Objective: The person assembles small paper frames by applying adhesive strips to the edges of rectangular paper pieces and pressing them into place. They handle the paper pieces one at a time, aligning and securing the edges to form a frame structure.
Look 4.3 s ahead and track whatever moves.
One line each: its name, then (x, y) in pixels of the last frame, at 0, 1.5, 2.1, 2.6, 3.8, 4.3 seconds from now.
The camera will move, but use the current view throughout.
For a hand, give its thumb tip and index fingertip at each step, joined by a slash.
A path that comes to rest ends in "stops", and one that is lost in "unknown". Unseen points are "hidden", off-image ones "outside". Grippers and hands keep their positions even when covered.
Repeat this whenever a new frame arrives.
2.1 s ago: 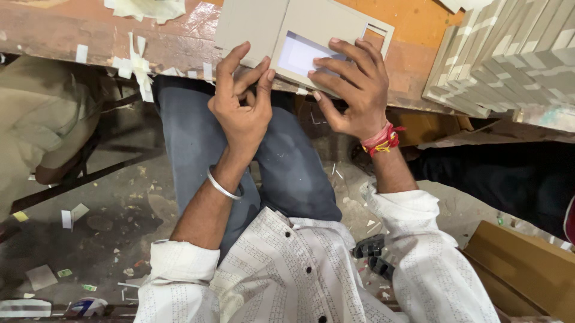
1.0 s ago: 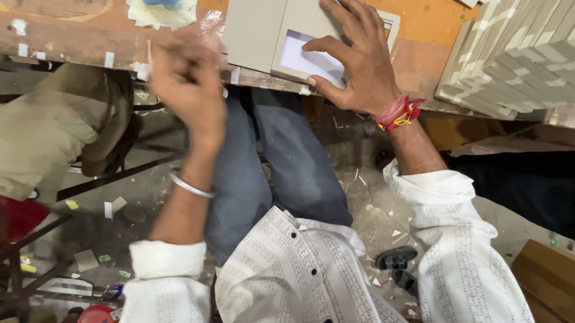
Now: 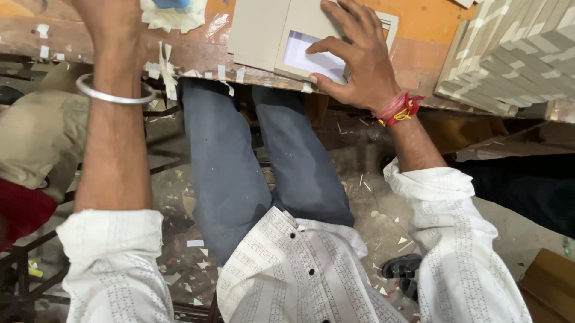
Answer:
grey cardboard frame box with window: (322, 38) (311, 49) (311, 52) (312, 48) (312, 52) (311, 54)
short masking tape strip: hidden (258, 84) (252, 72) (242, 55) (282, 42) (279, 44)
left hand: outside (290, 103)/(259, 88) (291, 97)/(246, 71) (275, 83)/(228, 56) (276, 76)/(275, 40) (269, 79)/(273, 45)
right hand: (316, 77)/(316, 53) (315, 95)/(310, 49) (317, 103)/(311, 54) (317, 103)/(317, 48) (310, 102)/(316, 27) (314, 96)/(313, 37)

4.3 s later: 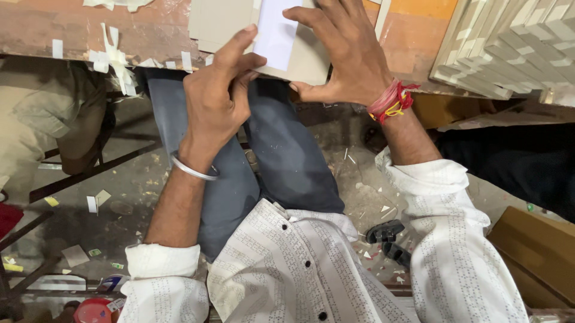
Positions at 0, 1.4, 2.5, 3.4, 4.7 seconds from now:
grey cardboard frame box with window: (292, 36) (280, 39) (282, 42) (259, 109) (273, 37)
left hand: (245, 69)/(245, 30) (262, 87)/(247, 76) (288, 85)/(234, 47) (259, 134)/(211, 105) (267, 65)/(262, 38)
right hand: (299, 84)/(294, 16) (307, 86)/(310, 48) (304, 90)/(311, 52) (292, 174)/(291, 124) unknown

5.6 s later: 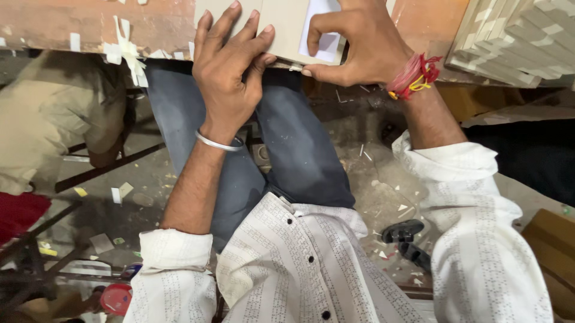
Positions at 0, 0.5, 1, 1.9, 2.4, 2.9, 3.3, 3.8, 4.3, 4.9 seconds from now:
grey cardboard frame box with window: (292, 25) (292, 25) (291, 28) (303, 14) (302, 17) (298, 16) (306, 9) (303, 19) (295, 24) (300, 24)
short masking tape strip: hidden hidden hidden hidden hidden hidden outside (188, 41) (286, 57) (290, 51)
left hand: (273, 52)/(270, 31) (276, 54)/(272, 33) (273, 56)/(270, 36) outside outside outside outside (178, 48)/(125, 2) (275, 61)/outside (285, 57)/outside
right hand: (314, 72)/(323, 46) (316, 72)/(326, 54) (315, 75)/(315, 46) (321, 71)/(303, 39) (316, 70)/(303, 37) (317, 67)/(302, 32) stops

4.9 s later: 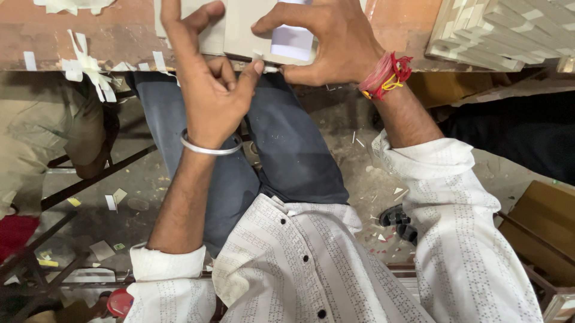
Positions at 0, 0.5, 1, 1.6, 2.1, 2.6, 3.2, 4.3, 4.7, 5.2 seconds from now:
grey cardboard frame box with window: (265, 25) (262, 29) (264, 36) (256, 49) (260, 54) (272, 101) (284, 19) hidden hidden hidden
left hand: (254, 61)/(177, 4) (254, 49)/outside (251, 76)/(191, 42) (253, 88)/(194, 61) (252, 122)/(171, 97) (250, 131)/(178, 112) (220, 124)/(189, 98) (233, 112)/(226, 86) stops

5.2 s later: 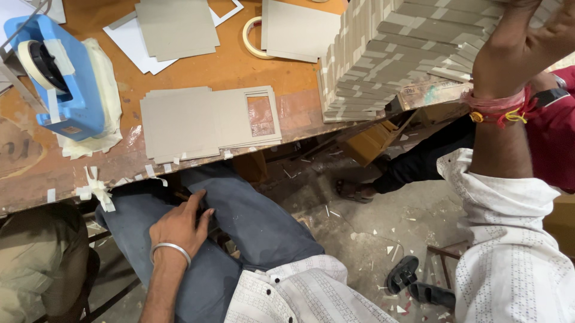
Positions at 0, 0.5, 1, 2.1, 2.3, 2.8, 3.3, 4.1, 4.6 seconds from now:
grey die-cut cardboard blank: (208, 122) (208, 122) (208, 122) (195, 144) (201, 138) (199, 139) (201, 136) (231, 186) (233, 219)
left hand: (211, 210)/(201, 191) (211, 210)/(201, 191) (220, 210)/(210, 194) (180, 189)/(179, 191) (173, 194)/(173, 195) (187, 183)/(178, 189) (189, 190)/(162, 193) (215, 209)/(217, 215) (210, 236)/(214, 242)
right hand: (520, 18)/(514, 12) (524, 2)/(516, 27) (277, 147)/(268, 133) (265, 156)/(265, 147) (266, 154)/(267, 146) (266, 151)/(268, 146) (275, 143)/(282, 142) (295, 177)/(295, 164) (299, 199)/(294, 194)

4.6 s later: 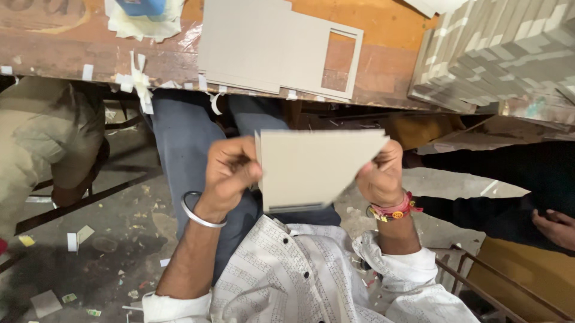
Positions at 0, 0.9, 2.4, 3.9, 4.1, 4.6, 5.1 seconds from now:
grey die-cut cardboard blank: (314, 167) (318, 175) (337, 62) (327, 74) (333, 70) (341, 72) (338, 72)
short masking tape strip: (215, 104) (215, 104) (215, 104) (236, 123) (303, 134) (322, 109) (332, 106)
left hand: (263, 170)/(258, 175) (284, 171)/(288, 154) (310, 116)/(319, 107) (237, 127)/(231, 127) (298, 138)/(293, 137) (316, 121)/(317, 120) (324, 120)/(322, 127)
right hand: (363, 165)/(358, 157) (344, 140)/(338, 141) (312, 113)/(336, 75) (303, 115)/(323, 78) (302, 112)/(322, 75) stops

